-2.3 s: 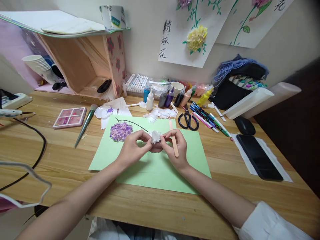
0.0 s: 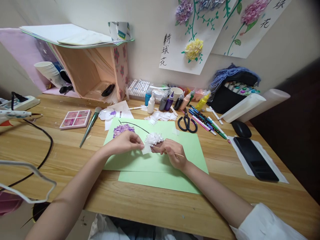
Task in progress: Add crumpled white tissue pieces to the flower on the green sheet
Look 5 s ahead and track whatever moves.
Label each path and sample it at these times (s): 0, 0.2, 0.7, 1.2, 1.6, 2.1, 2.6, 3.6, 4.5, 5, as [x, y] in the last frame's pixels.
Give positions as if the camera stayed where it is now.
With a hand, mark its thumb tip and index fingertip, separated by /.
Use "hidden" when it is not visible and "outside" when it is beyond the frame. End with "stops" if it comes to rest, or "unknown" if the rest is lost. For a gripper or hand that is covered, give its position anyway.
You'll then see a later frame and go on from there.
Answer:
wooden craft stick: [173, 152] [172, 150] [174, 151] [169, 152] [160, 139] [158, 135] [159, 136] [164, 131] [166, 136] [159, 133]
white tissue piece: [146, 149] [151, 151] [152, 145] [151, 145] [150, 140] [150, 140] [150, 140] [152, 141] [154, 141] hidden
left hand: [145, 148]/[143, 149] [149, 148]/[148, 151] [149, 144]/[149, 147] [149, 144]/[149, 146] [146, 135]/[144, 141] [143, 134]/[139, 142] [143, 134]/[142, 143] [151, 146]/[150, 144] [151, 146]/[151, 145] [143, 135]/[137, 143]
right hand: [167, 146]/[161, 157] [166, 145]/[160, 154] [173, 143]/[165, 154] [165, 145]/[160, 155] [159, 129]/[158, 146] [155, 124]/[156, 141] [157, 126]/[157, 142] [158, 123]/[158, 135] [161, 128]/[162, 143] [153, 125]/[158, 141]

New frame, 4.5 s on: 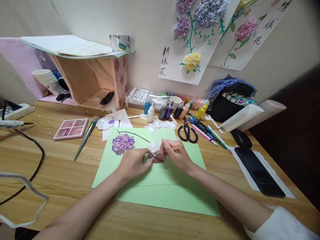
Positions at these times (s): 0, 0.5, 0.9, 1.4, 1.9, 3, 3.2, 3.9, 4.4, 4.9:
wooden craft stick: [167, 149] [160, 145] [184, 136] [186, 144] [178, 162] [172, 162] [171, 162] [171, 170] [170, 169] [169, 165]
white tissue piece: hidden hidden hidden [177, 139] [165, 158] [154, 163] [153, 161] [151, 160] stops
left hand: [151, 159]/[151, 157] [143, 147]/[137, 156] [143, 148]/[137, 157] [148, 165]/[141, 171] [150, 162]/[143, 171] [150, 163]/[148, 165] [149, 159]/[147, 161] [148, 158]/[146, 159] stops
right hand: [162, 140]/[163, 156] [154, 137]/[159, 154] [176, 130]/[172, 138] [179, 143]/[180, 144] [170, 157]/[172, 163] [165, 157]/[159, 167] [165, 156]/[158, 166] [164, 165]/[158, 172] [164, 164]/[158, 171] [163, 160]/[159, 170]

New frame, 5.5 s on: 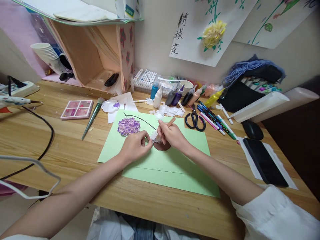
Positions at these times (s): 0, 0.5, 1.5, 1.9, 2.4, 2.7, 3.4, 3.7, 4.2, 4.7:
wooden craft stick: [166, 127] [171, 134] [171, 124] [169, 117] [168, 115] [181, 121] [186, 154] [175, 151] [179, 147] [175, 152]
white tissue piece: hidden hidden hidden hidden [160, 113] [166, 116] [149, 135] [154, 152] [156, 143] [157, 140]
left hand: [151, 141]/[148, 143] [151, 141]/[150, 142] [145, 134]/[146, 139] [144, 134]/[145, 140] [144, 134]/[145, 141] [149, 132]/[150, 133] [149, 132]/[147, 135] [156, 147]/[154, 149] [155, 140]/[154, 142] [154, 140]/[153, 141]
right hand: [158, 120]/[160, 137] [162, 127]/[162, 143] [165, 119]/[163, 121] [165, 118]/[163, 118] [165, 114]/[163, 114] [170, 119]/[171, 119] [184, 145]/[171, 151] [170, 144]/[163, 152] [175, 139]/[167, 148] [170, 144]/[165, 153]

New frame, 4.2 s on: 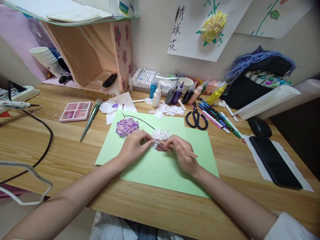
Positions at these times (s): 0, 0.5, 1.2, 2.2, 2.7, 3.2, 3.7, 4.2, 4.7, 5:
wooden craft stick: [179, 148] [175, 153] [176, 149] [173, 121] [170, 119] [167, 121] [171, 121] [171, 119] [167, 117] [173, 116]
left hand: [154, 141]/[153, 143] [154, 140]/[153, 142] [151, 136]/[149, 140] [147, 134]/[148, 141] stops
right hand: [174, 140]/[166, 149] [169, 145]/[164, 154] [168, 141]/[165, 152] [165, 120]/[165, 120] [166, 118]/[164, 118] [162, 120]/[161, 120] [166, 120]/[164, 119] [166, 118]/[166, 117] [162, 116]/[163, 116] [166, 114]/[169, 115]

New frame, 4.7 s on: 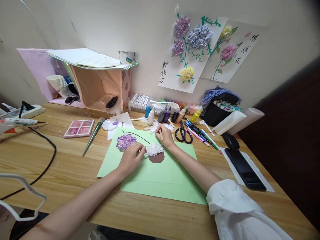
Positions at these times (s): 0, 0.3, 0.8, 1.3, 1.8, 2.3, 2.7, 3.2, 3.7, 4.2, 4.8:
wooden craft stick: [161, 133] [166, 133] [169, 134] [161, 140] [164, 137] [165, 138] [160, 137] [169, 135] [171, 156] [172, 159] [173, 160]
white tissue piece: [154, 128] [156, 127] [160, 130] [152, 137] [153, 138] [153, 138] [152, 139] [158, 132] [156, 155] [153, 161] [153, 160]
left hand: [145, 147]/[145, 154] [145, 147]/[145, 154] [142, 145]/[144, 150] [142, 145]/[143, 150] [142, 145]/[143, 151] [143, 145]/[143, 151] [142, 146]/[143, 151] [143, 145]/[143, 150] [153, 155]/[153, 158] [149, 160]/[149, 162] [149, 158]/[149, 160]
right hand: [157, 133]/[157, 132] [160, 131]/[162, 132] [162, 132]/[165, 133] [156, 140]/[156, 139] [160, 138]/[159, 137] [157, 138]/[159, 137] [153, 138]/[156, 136] [160, 132]/[165, 134] [162, 154]/[165, 157] [167, 150]/[162, 163] [169, 151]/[163, 163]

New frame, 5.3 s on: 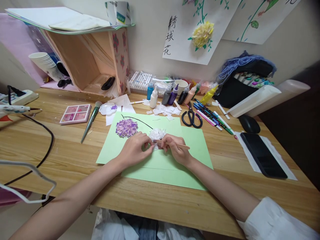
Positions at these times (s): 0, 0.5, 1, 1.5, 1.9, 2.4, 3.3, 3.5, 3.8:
wooden craft stick: [174, 144] [177, 149] [172, 147] [172, 146] [173, 146] [171, 144] [189, 127] [187, 127] [182, 129]
white tissue piece: [155, 146] [154, 145] [154, 144] [152, 139] hidden hidden hidden hidden hidden
left hand: [152, 146]/[152, 148] [150, 142]/[150, 144] [149, 142]/[149, 143] [148, 137]/[146, 140] [147, 136]/[145, 140] [147, 136]/[146, 141] [154, 119]/[155, 119] [154, 116]/[155, 119] [149, 117]/[150, 118]
right hand: [167, 137]/[162, 148] [171, 140]/[165, 154] [165, 140]/[162, 152] [164, 139]/[162, 151] [166, 139]/[162, 150] [163, 137]/[162, 150] [185, 118]/[180, 122] [182, 119]/[178, 124] [180, 122]/[175, 126]

